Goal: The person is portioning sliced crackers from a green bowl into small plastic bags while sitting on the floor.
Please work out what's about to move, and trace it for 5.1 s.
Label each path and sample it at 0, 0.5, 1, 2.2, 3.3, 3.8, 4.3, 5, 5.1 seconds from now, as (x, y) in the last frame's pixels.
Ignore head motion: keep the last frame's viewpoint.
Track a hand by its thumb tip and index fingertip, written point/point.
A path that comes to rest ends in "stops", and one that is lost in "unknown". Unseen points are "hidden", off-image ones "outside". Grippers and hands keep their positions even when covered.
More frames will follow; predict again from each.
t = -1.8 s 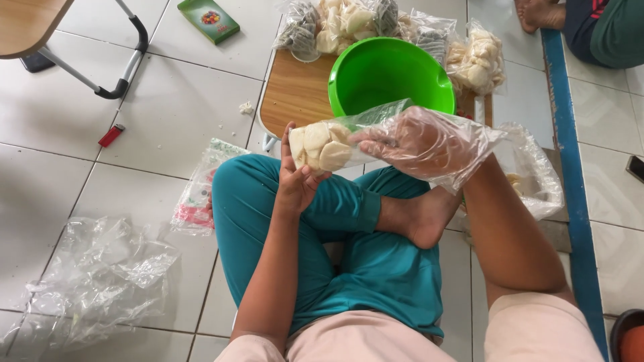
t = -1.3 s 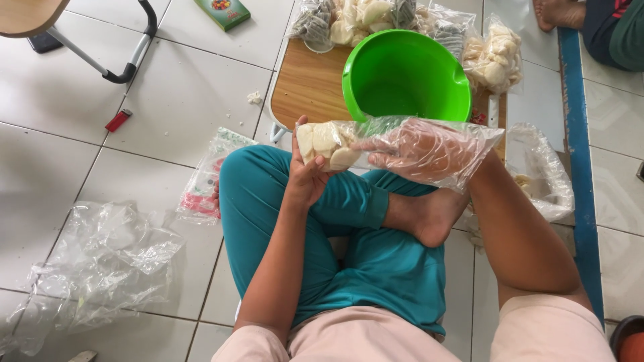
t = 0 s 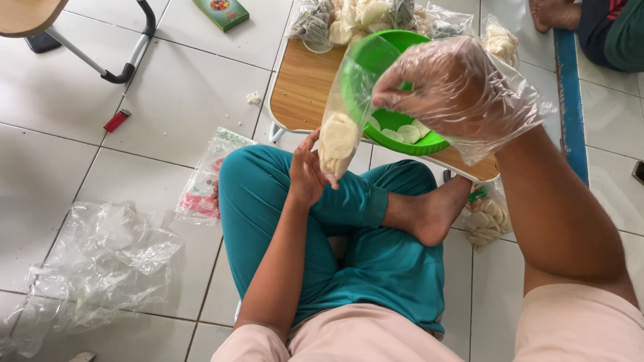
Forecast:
small clear plastic bag of crackers: (344, 123) (333, 121) (332, 106) (365, 159) (391, 191) (312, 162) (303, 141) (312, 125) (314, 123)
left hand: (303, 145)/(324, 127) (349, 154)/(305, 114) (342, 145)/(317, 114) (352, 191)/(356, 162) (351, 225)/(364, 195) (319, 195)/(324, 151) (321, 181)/(302, 135) (334, 161)/(311, 123) (335, 158)/(313, 123)
right hand: (380, 108)/(383, 100) (361, 106)/(363, 100) (356, 101)/(351, 92) (406, 105)/(407, 113) (453, 156)/(463, 149) (460, 180)/(471, 159) (454, 166)/(454, 159) (402, 100)/(402, 93) (383, 106)/(384, 97)

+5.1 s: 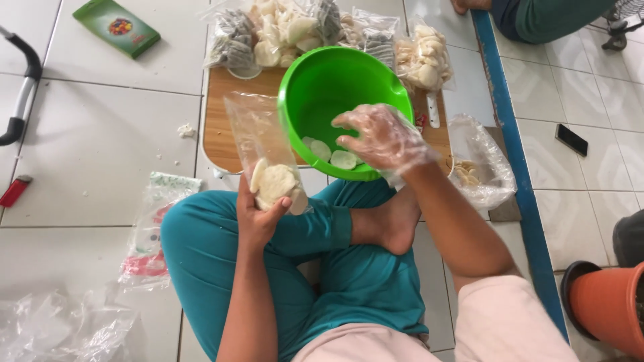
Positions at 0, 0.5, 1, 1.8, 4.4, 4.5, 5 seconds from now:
small clear plastic bag of crackers: (268, 164) (280, 163) (277, 170) (293, 176) (305, 171) (306, 173) (317, 177)
round white cracker slice: (320, 150) (329, 135) (340, 116) (410, 138) hidden (485, 123) (405, 110)
left hand: (298, 199)/(266, 162) (300, 200)/(272, 161) (298, 204)/(274, 159) (313, 210)/(290, 165) (312, 210)/(295, 169) (313, 211)/(298, 169) (321, 226)/(313, 180)
right hand: (338, 137)/(337, 125) (316, 147)/(322, 138) (341, 115)/(334, 101) (416, 142)/(422, 121) unknown

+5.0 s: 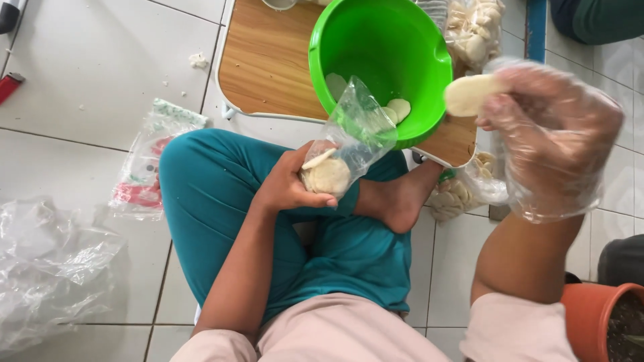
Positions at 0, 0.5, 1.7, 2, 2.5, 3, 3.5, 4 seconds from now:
small clear plastic bag of crackers: (342, 151) (336, 164) (343, 182) (346, 189) (348, 206) (350, 205) (359, 191) (365, 187)
round white cracker slice: (475, 95) (370, 141) (346, 188) (350, 200) (347, 221) (351, 215) (356, 204) (359, 200)
left hand: (335, 205)/(337, 153) (335, 204)/(336, 159) (335, 202)/(348, 163) (333, 205)/(349, 164) (335, 213)/(352, 170) (336, 201)/(351, 169) (342, 222)/(361, 186) (349, 214)/(361, 192)
right hand: (488, 106)/(507, 81) (388, 154)/(377, 139) (363, 192)/(364, 183) (370, 196)/(360, 188) (380, 216)/(371, 209) (378, 219)/(400, 219) (392, 194)/(381, 184) (408, 186)/(412, 179)

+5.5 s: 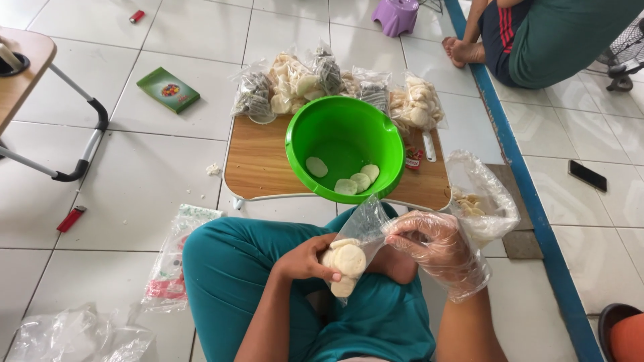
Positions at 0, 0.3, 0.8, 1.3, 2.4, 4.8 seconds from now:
small clear plastic bag of crackers: (352, 251) (350, 245) (349, 239) (349, 213) (282, 199) (289, 202)
round white cracker slice: (349, 260) (346, 251) (345, 246) (343, 221) hidden hidden
oval white cracker slice: (316, 167) (316, 167) (316, 167) (316, 167) (316, 167) (443, 169)
left hand: (342, 284)/(352, 253) (344, 272)/(352, 247) (350, 277)/(355, 243) (343, 260)/(338, 213) (300, 233)/(293, 204) (300, 243)/(290, 208)
right hand: (388, 234)/(389, 237) (376, 227)/(377, 228) (366, 214)/(367, 215) (380, 200)/(381, 194) (344, 149)/(338, 131) (451, 178)/(444, 173)

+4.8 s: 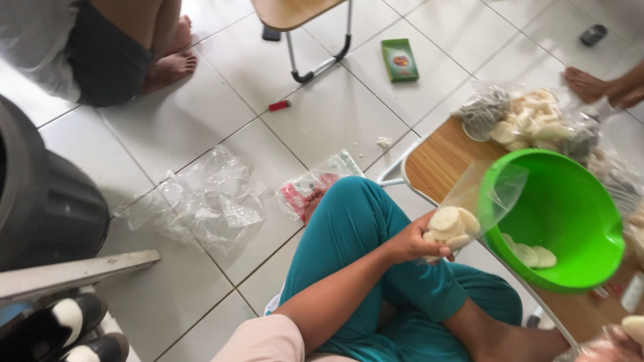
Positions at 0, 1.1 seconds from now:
oval white cracker slice: (634, 327) (620, 332)
right hand: (639, 344)/(631, 331) (619, 344)/outside

